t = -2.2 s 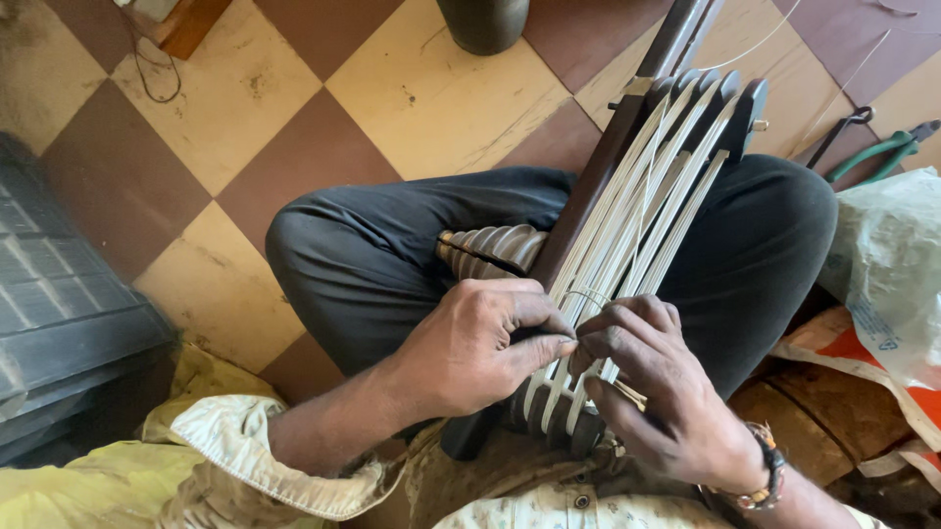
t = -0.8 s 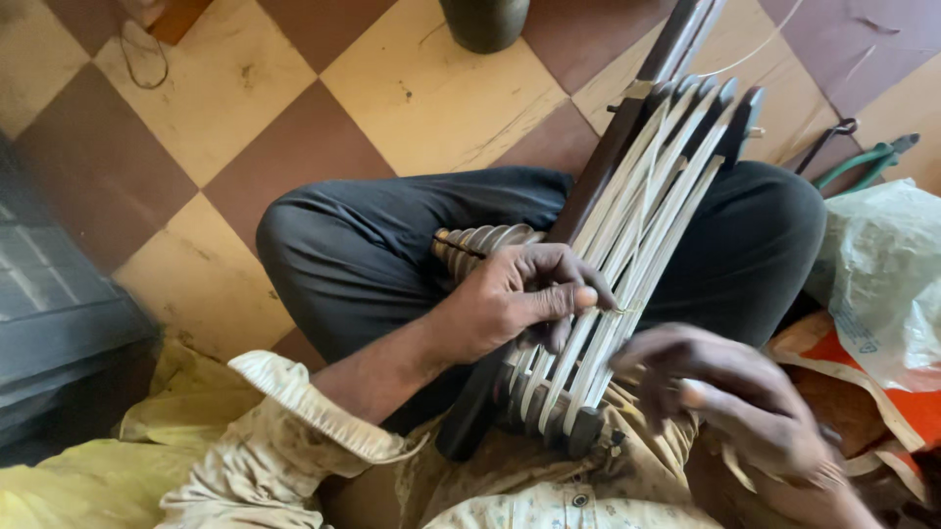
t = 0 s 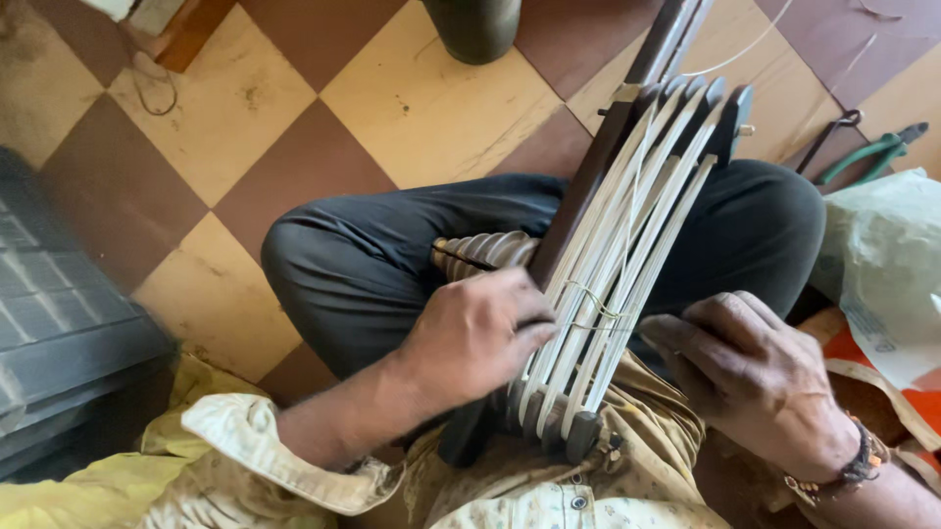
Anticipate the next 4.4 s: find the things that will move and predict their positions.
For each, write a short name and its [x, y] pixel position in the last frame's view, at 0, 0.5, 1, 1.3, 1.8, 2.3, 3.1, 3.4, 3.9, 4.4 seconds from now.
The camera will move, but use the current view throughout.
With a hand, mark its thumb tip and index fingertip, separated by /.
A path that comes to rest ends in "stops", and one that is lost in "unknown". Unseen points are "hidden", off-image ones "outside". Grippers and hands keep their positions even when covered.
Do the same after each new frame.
coil winding frame with white wire: [617, 250] [621, 246] [623, 247] [626, 243] [620, 246] [614, 243] [614, 243] [612, 241] [638, 235] [643, 235]
short tie string: [879, 12] [879, 12] hidden hidden hidden outside [767, 169] [702, 267] hidden hidden
left hand: [553, 337]/[546, 321] [565, 332]/[560, 320] [567, 330]/[573, 325] [573, 348]/[577, 335] [522, 368]/[529, 362] [455, 301]/[448, 285] [491, 272]/[492, 249] [512, 290]/[507, 266] [556, 402]/[550, 374] [558, 323]/[563, 289]
right hand: [667, 353]/[653, 331] [587, 320]/[587, 301] [591, 341]/[599, 319] [601, 351]/[587, 336] [633, 373]/[613, 353] [859, 9]/[868, 4] [930, 163]/[913, 133] [727, 324]/[724, 317] [641, 313]/[635, 285] [615, 311]/[603, 305]

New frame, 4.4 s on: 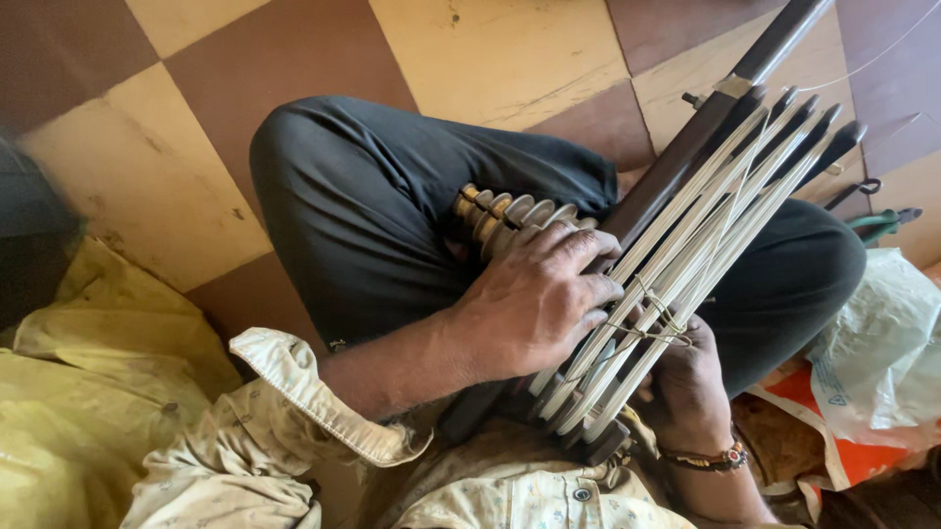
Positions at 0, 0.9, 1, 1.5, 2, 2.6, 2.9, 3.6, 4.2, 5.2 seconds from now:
short tie string: hidden hidden hidden [672, 294] [725, 318] [783, 342] [783, 320] [723, 293] [750, 316] [678, 336]
left hand: [603, 323]/[617, 289] [617, 313]/[612, 293] [608, 303]/[613, 287] [623, 301]/[616, 283] [638, 318]/[655, 300] [615, 308]/[616, 291] [638, 304]/[639, 299] [634, 264]/[634, 261] [551, 270]/[549, 270] [575, 287]/[576, 285]
right hand: [642, 318]/[630, 309] [650, 325]/[633, 303] [649, 327]/[632, 305] [646, 345]/[625, 332] [649, 343]/[626, 327] [652, 321]/[664, 314] [686, 296]/[705, 265] [657, 296]/[676, 288] [694, 299]/[718, 288] [630, 367]/[628, 343]

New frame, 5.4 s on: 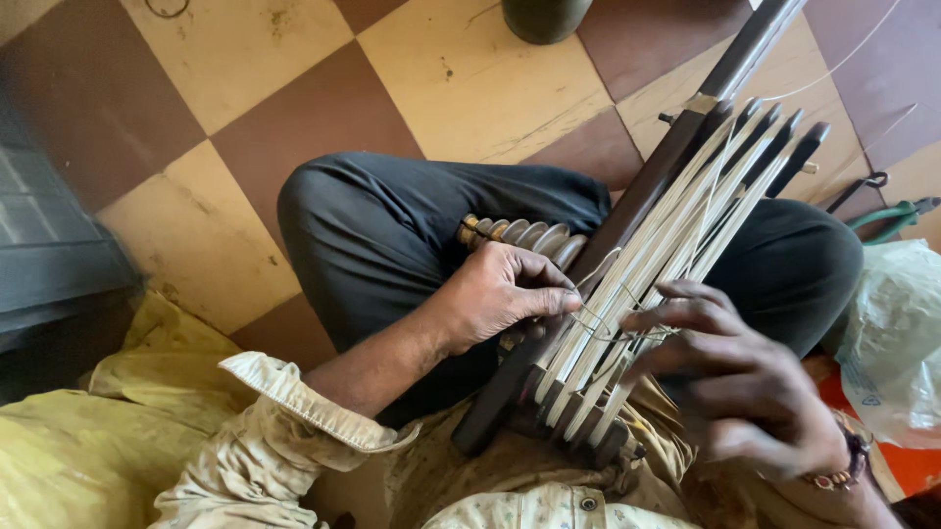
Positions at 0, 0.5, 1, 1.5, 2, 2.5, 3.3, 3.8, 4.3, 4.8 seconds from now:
short tie string: [591, 301] [586, 308] [593, 297] [615, 307] [624, 319] [615, 321] [605, 305] [612, 317] [611, 314] [624, 309]
left hand: [573, 302]/[576, 302] [579, 317]/[578, 304] [602, 325]/[608, 326] [584, 299]/[576, 281] [616, 304]/[592, 302] [578, 298]/[582, 301] [595, 319]/[591, 303] [599, 315]/[599, 317] [586, 339]/[584, 320] [543, 316]/[536, 272]
right hand: [671, 440]/[688, 416] [603, 327]/[599, 301] [615, 336]/[587, 304] [653, 327]/[651, 311] [654, 360]/[647, 358] [663, 356]/[648, 332] [617, 304]/[613, 287] [629, 327]/[625, 304] [630, 315]/[634, 300] [838, 190]/[839, 185]

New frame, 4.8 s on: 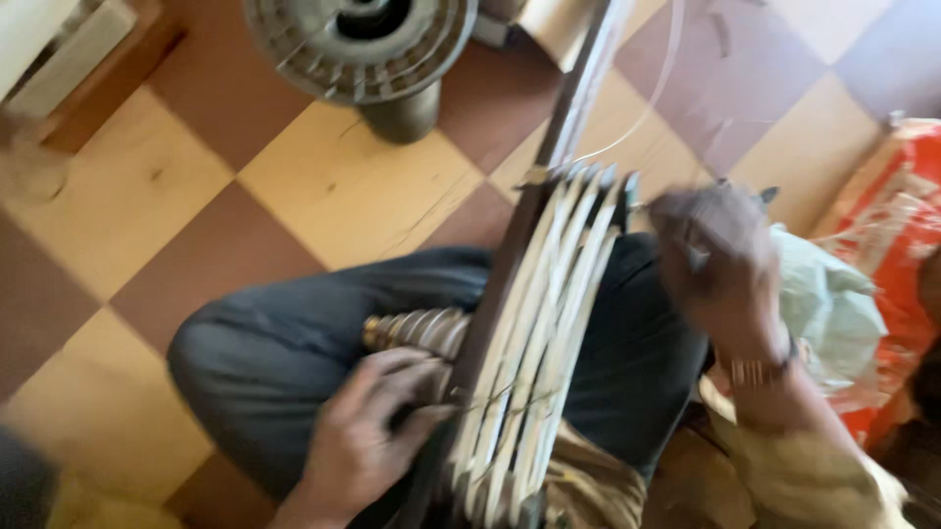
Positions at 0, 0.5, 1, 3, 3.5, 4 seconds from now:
coil winding frame with white wire: [529, 323] [516, 332] [515, 315] [529, 305] [552, 308] [547, 306]
short tie string: [720, 32] [720, 32] [671, 229] hidden hidden [544, 444]
left hand: [443, 408]/[427, 367] [366, 379]/[364, 355] [366, 375]/[366, 351] [497, 463]/[482, 395] [466, 386]/[469, 361] [490, 378]/[493, 354]
right hand: [658, 226]/[656, 222] [688, 68]/[722, 49] [669, 212]/[677, 214] unknown

